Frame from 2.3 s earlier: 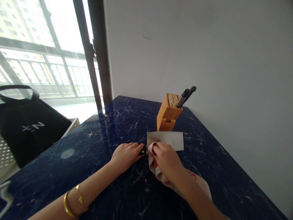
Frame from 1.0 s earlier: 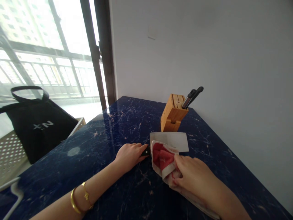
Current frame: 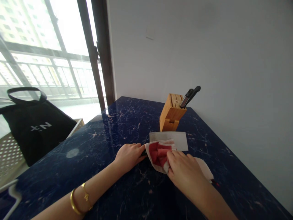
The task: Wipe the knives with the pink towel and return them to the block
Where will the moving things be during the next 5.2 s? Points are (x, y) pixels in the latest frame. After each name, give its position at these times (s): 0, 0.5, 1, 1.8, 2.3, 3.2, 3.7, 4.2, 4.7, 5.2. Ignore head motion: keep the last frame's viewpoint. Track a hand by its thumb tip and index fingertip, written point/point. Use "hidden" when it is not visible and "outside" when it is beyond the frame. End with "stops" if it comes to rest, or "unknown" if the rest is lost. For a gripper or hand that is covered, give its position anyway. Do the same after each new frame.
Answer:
steel cleaver with black handle: (162, 138) (162, 138) (160, 142) (162, 140) (162, 140) (163, 143) (163, 144) (163, 146) (163, 144) (159, 138)
pink towel with red pattern: (173, 159) (181, 163) (188, 165) (187, 166) (186, 168) (188, 167) (184, 163) (184, 163) (183, 164) (181, 165)
left hand: (146, 156)/(145, 150) (146, 156)/(145, 151) (147, 156)/(147, 147) (147, 157)/(147, 148) (147, 156)/(147, 148) (149, 158)/(148, 149) (150, 158)/(149, 147) (150, 158)/(150, 147) (149, 157)/(148, 146) (146, 151)/(144, 143)
right hand: (173, 166)/(169, 161) (152, 158)/(153, 148) (164, 145)/(162, 144) (159, 152)/(162, 143) (157, 146)/(156, 146) (162, 144)/(159, 140) (169, 138)/(166, 132) (171, 139)/(168, 131) (173, 138)/(169, 132) (170, 142)/(166, 137)

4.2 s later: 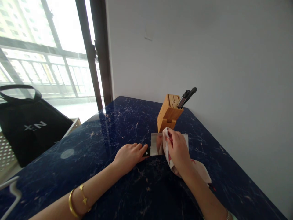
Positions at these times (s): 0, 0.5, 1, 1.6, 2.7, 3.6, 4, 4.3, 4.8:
steel cleaver with black handle: (161, 144) (160, 143) (156, 137) (155, 136) (158, 140) (159, 138) (158, 138) (160, 140) (160, 140)
pink towel with red pattern: (180, 161) (179, 162) (178, 162) (186, 165) (180, 159) (185, 161) (186, 162) (178, 158) (178, 157)
left hand: (147, 157)/(147, 146) (147, 155)/(146, 145) (144, 150)/(142, 142) (146, 151)/(138, 148) (147, 153)/(147, 144) stops
right hand: (168, 138)/(165, 130) (170, 137)/(166, 132) (167, 141)/(164, 136) (159, 148)/(153, 144) (167, 139)/(163, 129) (164, 141)/(159, 136) (165, 142)/(160, 136) (174, 137)/(173, 130) (175, 136)/(172, 129)

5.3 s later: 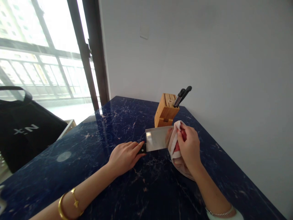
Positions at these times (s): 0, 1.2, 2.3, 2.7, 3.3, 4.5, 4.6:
steel cleaver with black handle: (157, 139) (154, 138) (153, 136) (154, 137) (153, 133) (150, 138) (150, 138)
left hand: (144, 154)/(145, 143) (140, 151)/(141, 140) (140, 148)/(136, 143) (140, 148)/(137, 143) (139, 146)/(134, 140) (142, 153)/(135, 149) (142, 153)/(135, 149)
right hand: (180, 132)/(178, 124) (180, 133)/(178, 127) (179, 132)/(178, 125) (169, 137)/(166, 130) (185, 131)/(190, 125) (181, 131)/(180, 128) (177, 132)/(175, 130)

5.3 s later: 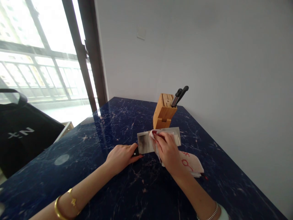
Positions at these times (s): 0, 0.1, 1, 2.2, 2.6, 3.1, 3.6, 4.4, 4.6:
steel cleaver with black handle: (148, 142) (149, 142) (149, 141) (149, 140) (149, 140) (148, 140) (148, 136) (146, 132) (146, 132)
pink towel with red pattern: (179, 158) (175, 156) (176, 150) (171, 153) (172, 152) (179, 158) (179, 159) (174, 149) (174, 149)
left hand: (141, 156)/(135, 151) (142, 156)/(135, 152) (142, 155)/(135, 152) (141, 155)/(134, 151) (141, 155)/(135, 150) (142, 155)/(135, 151) (142, 152)/(135, 148) (140, 148)/(133, 145) (140, 149)/(133, 146)
right hand: (158, 141)/(153, 134) (164, 137)/(161, 133) (180, 131)/(179, 128) (170, 136)/(169, 137) (173, 134)/(172, 134) (155, 144)/(151, 141) (155, 147)/(150, 142) (173, 133)/(174, 128) (177, 130)/(181, 127)

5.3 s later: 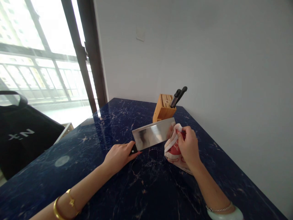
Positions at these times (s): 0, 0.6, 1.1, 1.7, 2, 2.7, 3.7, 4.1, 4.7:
pink towel with red pattern: (175, 151) (176, 151) (176, 151) (172, 154) (179, 158) (172, 155) (171, 154) (172, 154) (173, 151)
right hand: (180, 132)/(180, 133) (180, 131)/(180, 132) (180, 131)/(180, 133) (173, 134)/(171, 136) (163, 139)/(161, 142) (172, 134)/(170, 136) (170, 136)/(170, 137) (173, 135)/(174, 135) (173, 135)/(173, 130)

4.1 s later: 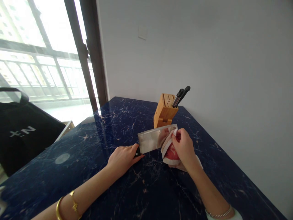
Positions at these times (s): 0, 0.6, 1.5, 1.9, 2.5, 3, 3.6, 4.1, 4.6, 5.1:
steel cleaver with black handle: (151, 141) (150, 139) (150, 141) (154, 142) (154, 143) (155, 144) (153, 141) (154, 143) (152, 145) (154, 139)
pink towel with red pattern: (173, 153) (174, 151) (173, 154) (173, 159) stops
right hand: (174, 135)/(175, 135) (174, 134)/(174, 130) (163, 140)/(161, 131) (147, 148)/(141, 141) (145, 145)/(141, 140) (149, 141)/(146, 136) (146, 148)/(143, 150) (146, 143)/(143, 141) (155, 137)/(152, 136) (145, 147)/(141, 142)

